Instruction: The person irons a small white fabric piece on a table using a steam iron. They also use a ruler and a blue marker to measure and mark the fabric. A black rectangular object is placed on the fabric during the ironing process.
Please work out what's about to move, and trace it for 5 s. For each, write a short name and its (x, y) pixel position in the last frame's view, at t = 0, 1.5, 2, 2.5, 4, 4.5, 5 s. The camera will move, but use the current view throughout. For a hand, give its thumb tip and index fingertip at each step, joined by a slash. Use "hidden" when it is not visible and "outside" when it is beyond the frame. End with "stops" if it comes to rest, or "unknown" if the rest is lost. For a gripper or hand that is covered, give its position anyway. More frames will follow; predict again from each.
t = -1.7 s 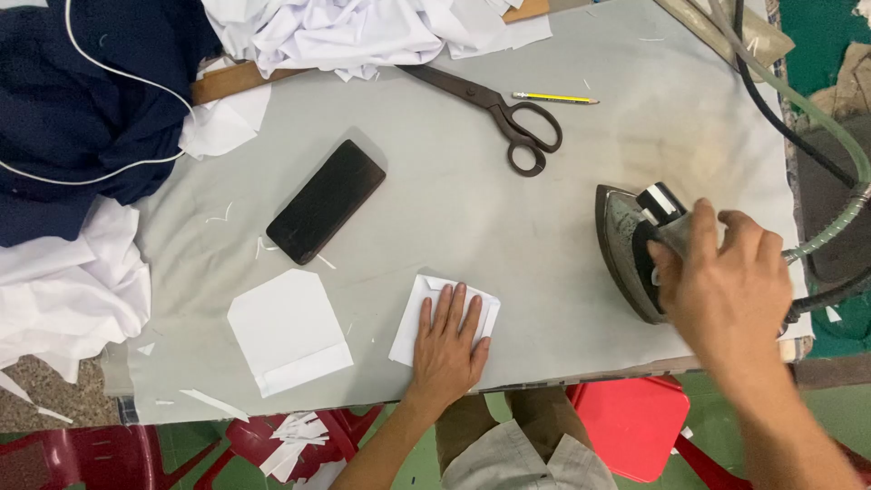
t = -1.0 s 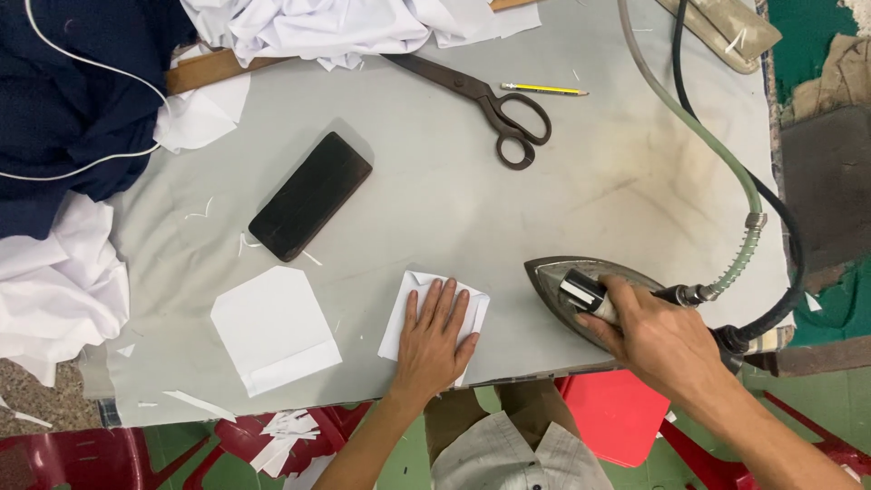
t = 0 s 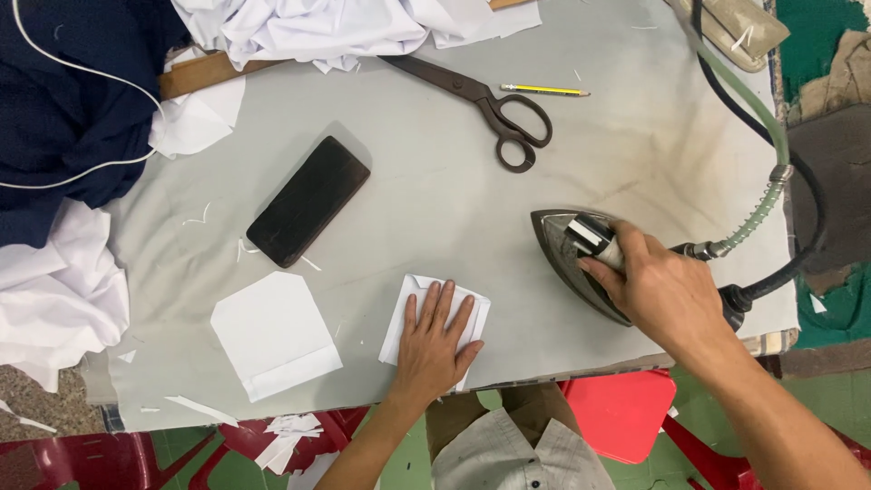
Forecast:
steam iron: (626, 272) (736, 213) stops
small white fabric pocket piece: (435, 327) (423, 283) stops
light wooden ruler: hidden hidden hidden hidden hidden (494, 134) (621, 210)
black rectangular block: (308, 201) (308, 201) (308, 201) (308, 201) (345, 242) (364, 219) (332, 190)
left hand: (481, 342)/(468, 300) (453, 367)/(444, 325) (408, 355)/(379, 304) (366, 321)/(332, 282) (401, 235)/(389, 208) (420, 214)/(404, 199) (432, 245)/(474, 196)
right hand: (586, 264)/(620, 227) (506, 334)/(489, 313) (571, 347)/(578, 314) (663, 341)/(656, 301) (545, 78)/(523, 30) (721, 173)/(703, 167) (849, 370)/(825, 355)

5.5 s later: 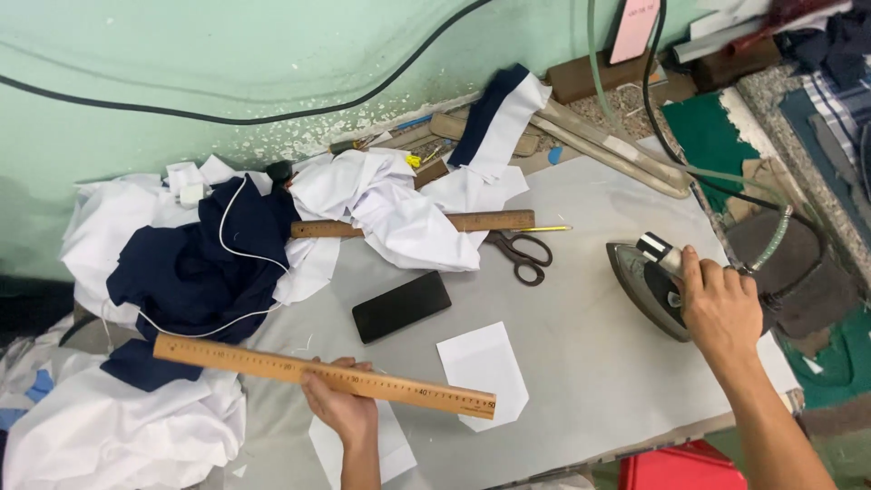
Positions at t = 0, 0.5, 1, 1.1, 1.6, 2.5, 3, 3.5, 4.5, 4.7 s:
light wooden ruler: (324, 376) (421, 421) (460, 431) (459, 426) (449, 432) (373, 427) (450, 368) stops
blue tailor's chalk: (554, 155) (541, 144) (531, 135) (529, 134) (486, 299) (568, 328) (568, 432) (503, 405) (497, 375) (496, 373)
left hand: (308, 370)/(321, 354) (407, 430)/(411, 420) (433, 438)/(443, 434) (436, 434)/(446, 431) (425, 441)/(436, 436) (372, 429)/(378, 423) (445, 369)/(443, 369) (458, 371)/(450, 366) stops
right hand: (679, 277)/(691, 247) (531, 146)/(544, 150) (538, 141)/(546, 130) (543, 141)/(549, 132) (527, 310)/(522, 297) (572, 349)/(570, 340) (557, 434)/(563, 428) (480, 408)/(493, 406) (477, 385)/(494, 384) (477, 384)/(494, 382)

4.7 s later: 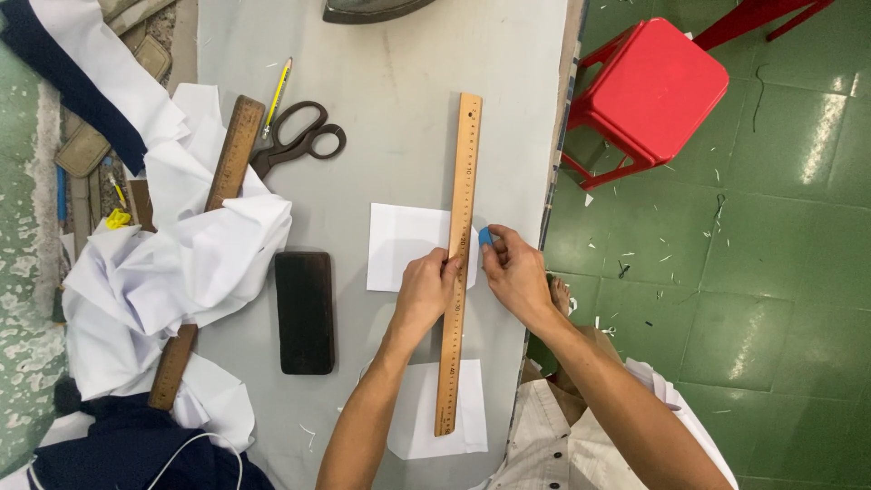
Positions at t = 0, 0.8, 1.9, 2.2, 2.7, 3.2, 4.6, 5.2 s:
small white fabric pocket piece: (418, 248) (418, 248) (418, 248) (418, 248) (418, 248) (418, 248) (418, 248) (434, 264)
light wooden ruler: (457, 264) (457, 267) (458, 266) (461, 267) (473, 269) (475, 259) (303, 362) (304, 390)
blue tailor's chalk: (485, 237) (482, 234) (476, 227) (476, 264) (555, 273) (563, 199) (483, 151) (398, 129)
left hand: (458, 257)/(452, 265) (458, 261)/(451, 268) (459, 261)/(451, 269) (460, 261)/(453, 270) (472, 262)/(466, 272) (478, 264)/(472, 275) (317, 381)/(309, 384) (506, 278)/(484, 280)
right hand: (486, 248)/(492, 228) (483, 245)/(488, 225) (476, 240)/(480, 218) (477, 278)/(478, 257) (557, 286)/(559, 265) (575, 208)/(568, 189) (494, 155)/(484, 144) (412, 128)/(400, 121)

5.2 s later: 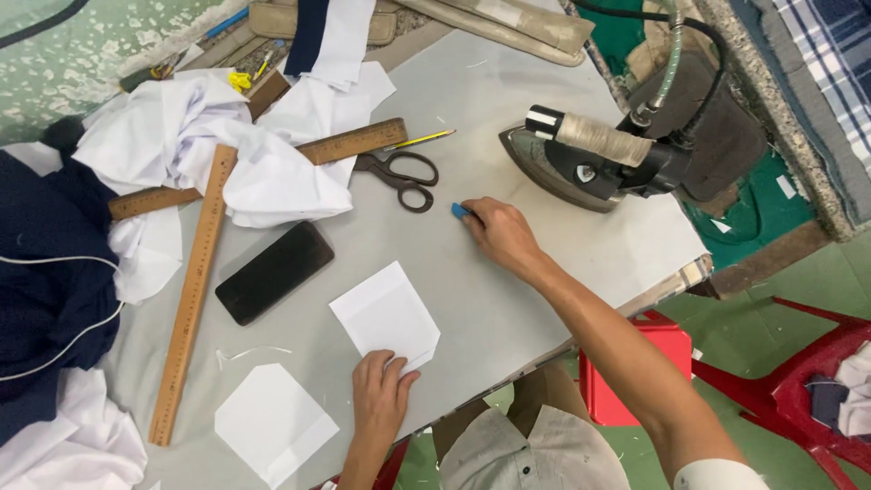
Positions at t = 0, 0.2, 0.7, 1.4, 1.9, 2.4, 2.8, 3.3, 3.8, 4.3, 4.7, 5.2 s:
steam iron: (592, 161) (592, 161) (592, 161) (592, 161) (574, 148) (557, 253) (493, 264) (466, 271) (420, 274) (363, 275) (380, 282) (375, 287)
small white fabric pocket piece: (385, 318) (388, 319) (387, 449) (377, 396) (389, 399) (390, 401) (383, 400) (373, 401) (372, 407) (375, 408) (367, 412) (368, 410)
left hand: (418, 376)/(403, 361) (408, 368)/(401, 363) (393, 394)/(388, 395) (390, 365)/(394, 346) (436, 373)/(414, 343) (440, 369)/(415, 340) (437, 369)/(417, 341) (438, 370)/(413, 340) stops
right hand: (467, 220)/(465, 207) (438, 316)/(428, 265) (428, 418)/(430, 418) (443, 355)/(424, 342) (580, 153)/(587, 112) (558, 245)/(558, 226) (492, 276)/(485, 250) (507, 281)/(463, 242) (404, 279)/(410, 243) (342, 285)/(343, 252) (359, 293)/(361, 255) (420, 302)/(374, 272)

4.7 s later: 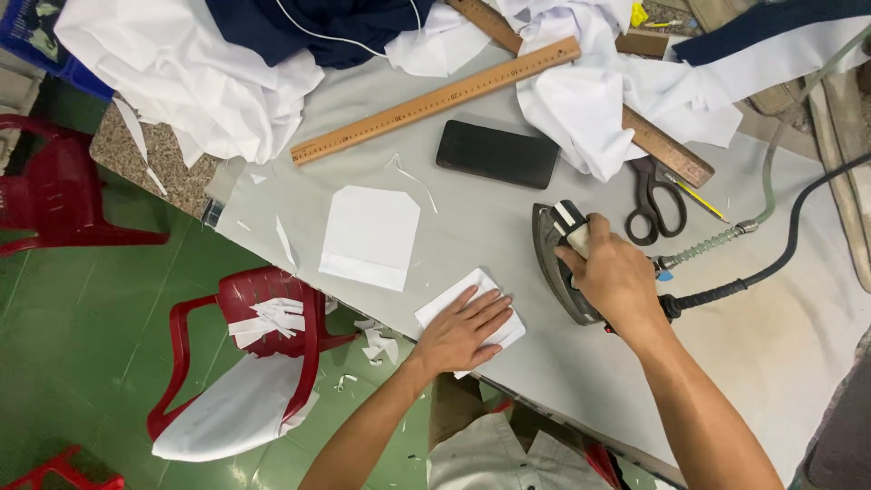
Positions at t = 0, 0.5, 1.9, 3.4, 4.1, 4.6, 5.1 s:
steam iron: (588, 265) (591, 266) (611, 292) (662, 363) (636, 389) (630, 386) (628, 380)
small white fabric pocket piece: (470, 321) (468, 320) (495, 336) (497, 324) stops
left hand: (500, 347)/(508, 309) (498, 348)/(506, 309) (516, 355)/(526, 321) (519, 359)/(532, 317) (518, 362)/(533, 320) (514, 357)/(531, 319) (508, 353)/(523, 315)
right hand: (561, 251)/(594, 233) (595, 311)/(606, 258) (603, 276)/(620, 271) (630, 358)/(657, 338) (583, 397)/(617, 366) (574, 388)/(607, 359) (574, 386)/(604, 357)

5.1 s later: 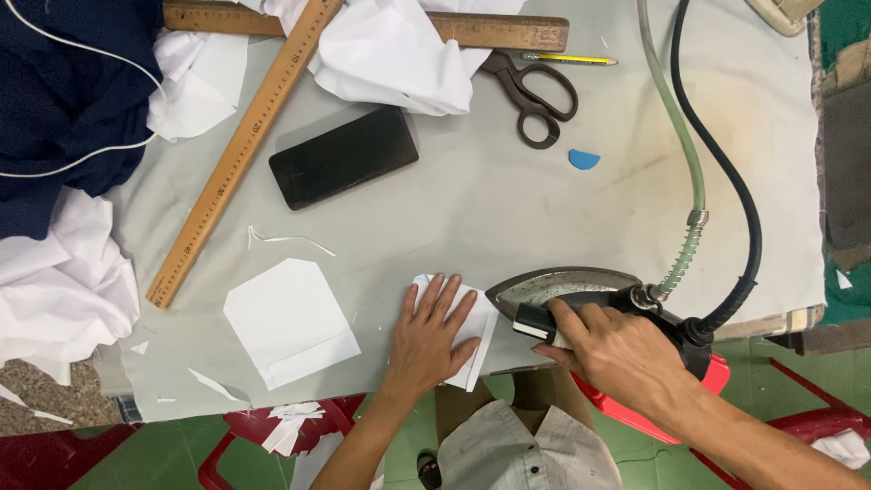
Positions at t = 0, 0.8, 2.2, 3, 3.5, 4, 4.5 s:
steam iron: (592, 316) (576, 304) (531, 291) (511, 280) (506, 282) (514, 284) (546, 288)
black rectangular block: (343, 158) (343, 158) (343, 158) (343, 158) (343, 158) (343, 158) (369, 150)
left hand: (478, 339)/(470, 294) (462, 326)/(452, 283) (440, 319)/(421, 276) (395, 215)/(361, 174) (334, 249)/(290, 219) (313, 257)/(261, 235) (381, 180)/(367, 137)
right hand: (546, 351)/(560, 301) (530, 338)/(545, 292) (486, 324)/(503, 279) (465, 303)/(486, 266) (453, 299)/(483, 270) (458, 294)/(488, 265) (487, 307)/(519, 274)

